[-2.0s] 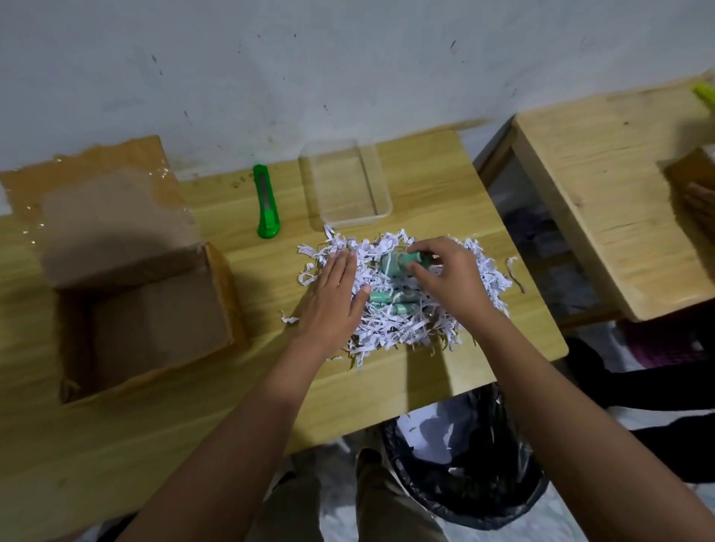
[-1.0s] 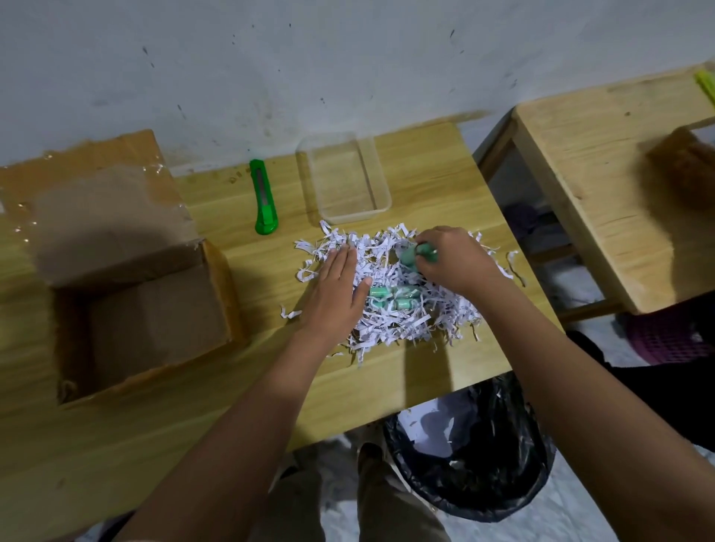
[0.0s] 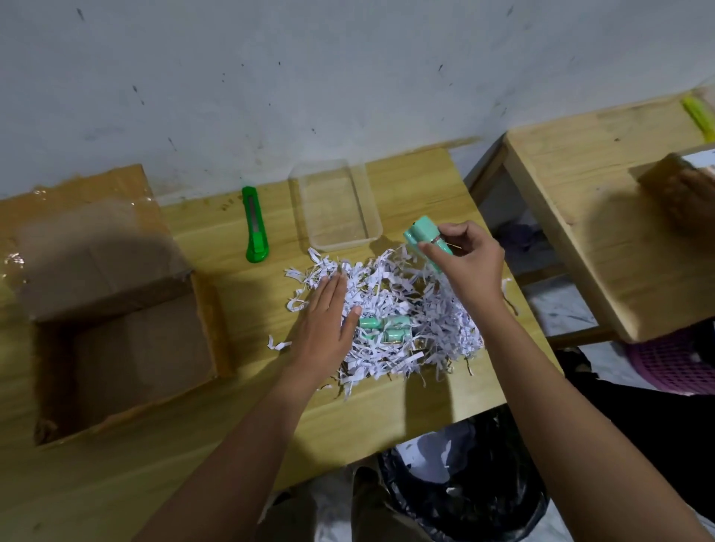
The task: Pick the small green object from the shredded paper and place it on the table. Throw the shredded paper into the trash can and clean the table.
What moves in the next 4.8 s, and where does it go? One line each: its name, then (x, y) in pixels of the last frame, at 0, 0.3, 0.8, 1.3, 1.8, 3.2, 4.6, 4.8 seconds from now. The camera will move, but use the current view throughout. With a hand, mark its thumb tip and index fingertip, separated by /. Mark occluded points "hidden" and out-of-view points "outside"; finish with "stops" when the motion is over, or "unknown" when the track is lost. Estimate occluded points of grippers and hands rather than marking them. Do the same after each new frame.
mint green tube bundle: (428, 239) (419, 197) (416, 195) stops
mint green and brown tube bundle: (384, 327) (384, 327) (384, 327) (367, 328) (386, 314) (424, 296) (441, 208) (441, 208)
left hand: (357, 305)/(344, 272) (357, 306)/(344, 271) (353, 307)/(342, 277) (345, 312)/(331, 279) (340, 310)/(330, 277) (342, 306)/(331, 275) (317, 290)/(290, 265) (313, 288)/(306, 284)
right hand: (422, 244)/(439, 236) (417, 193)/(431, 190) (416, 191)/(427, 186) (366, 324)/(365, 315) (388, 305)/(387, 297) (431, 283)/(436, 274) (472, 237)/(473, 231) (462, 271)/(462, 262)

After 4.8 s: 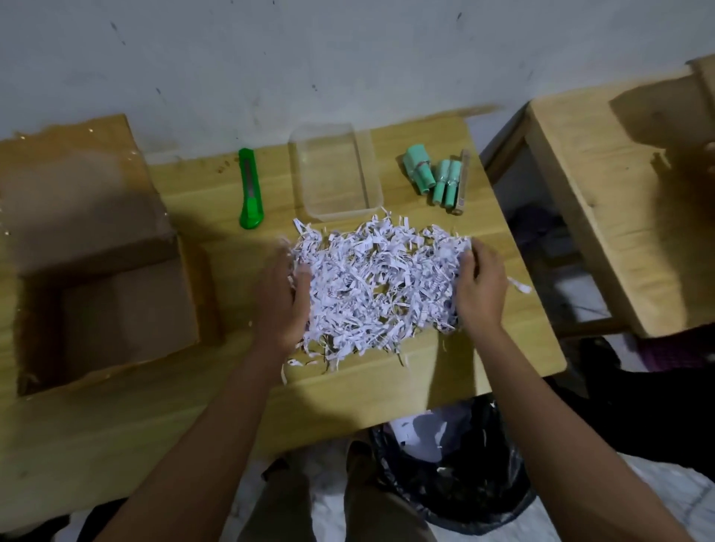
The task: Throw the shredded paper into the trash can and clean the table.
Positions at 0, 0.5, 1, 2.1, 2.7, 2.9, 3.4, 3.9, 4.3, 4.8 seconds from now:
pile of shredded white paper: (380, 286) (362, 305) (366, 305) (493, 382) (446, 428) (433, 436) (415, 414) stops
thin white paper strip: hidden hidden hidden (287, 384) (287, 384) (287, 384) (287, 384) (287, 384) (301, 329) hidden
left hand: (305, 260)/(300, 256) (311, 239)/(325, 245) (303, 305)/(270, 275) (536, 373)/(551, 373) (504, 424)/(498, 417) (492, 428)/(490, 420) (535, 432)/(537, 413) (245, 384)/(244, 354) stops
right hand: (468, 251)/(469, 242) (393, 225)/(388, 213) (432, 341)/(484, 264) (507, 433)/(551, 378) (486, 464)/(520, 429) (489, 463)/(512, 431) (544, 469)/(558, 438) (319, 407)/(323, 367) (285, 329)/(307, 285) (280, 282)/(285, 260)

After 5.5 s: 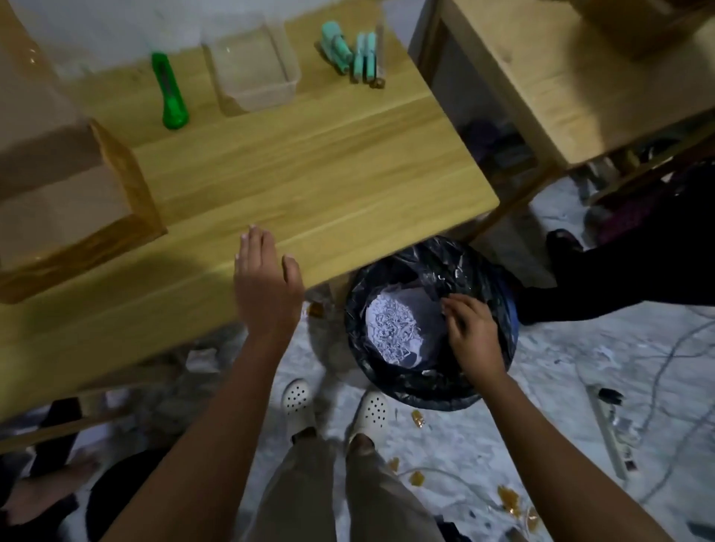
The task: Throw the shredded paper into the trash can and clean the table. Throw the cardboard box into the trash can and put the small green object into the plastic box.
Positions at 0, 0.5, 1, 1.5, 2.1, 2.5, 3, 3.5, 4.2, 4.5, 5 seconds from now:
mint green and brown tube bundle: (369, 57) (369, 57) (369, 57) (369, 57) (369, 57) (369, 57) (369, 57) (369, 57) (369, 57) (363, 53) (355, 48)
open cardboard box: (54, 201) (54, 201) (54, 201) (110, 203) (471, 231) (489, 311) (415, 323) (415, 323) hidden hidden hidden
left hand: (284, 258)/(265, 233) (284, 256)/(262, 232) (12, 227)/outside outside (404, 222)/(400, 184) (468, 295)/(463, 271) (418, 293)/(409, 278) (481, 165)/(476, 144) (216, 55)/(198, 43) (221, 54)/(205, 35) (227, 53)/(211, 35)
right hand: (450, 316)/(444, 304) (465, 306)/(457, 291) (267, 211)/(267, 191) (124, 182)/(137, 164) (550, 293)/(557, 268) (559, 363)/(560, 349) (498, 349)/(502, 339) (527, 184)/(531, 166) (314, 32)/(358, 9) (312, 39)/(337, 12) (317, 51)/(334, 30)

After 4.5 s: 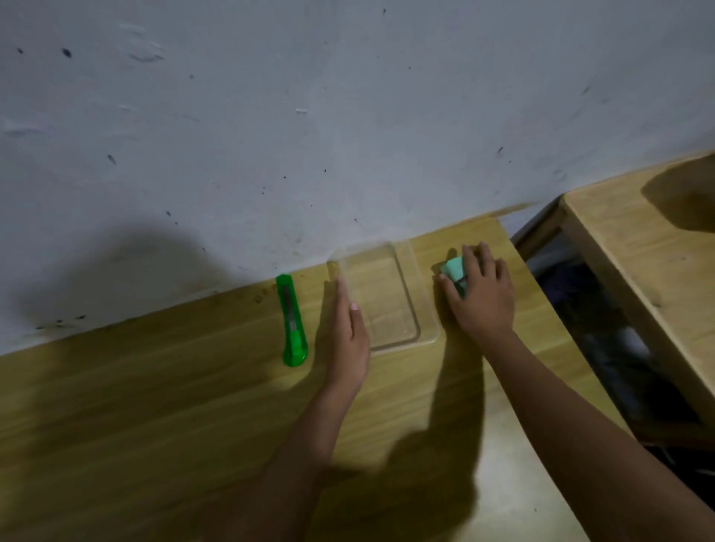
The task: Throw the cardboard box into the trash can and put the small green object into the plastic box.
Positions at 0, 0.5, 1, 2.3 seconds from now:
mint green tube bundle: (455, 273) (457, 280) (386, 275) (375, 307)
mint green and brown tube bundle: (490, 280) (481, 273) (408, 260) (393, 286)
right hand: (443, 274)/(468, 245) (447, 286)/(464, 261) (373, 283)/(384, 250) (372, 304)/(403, 264)

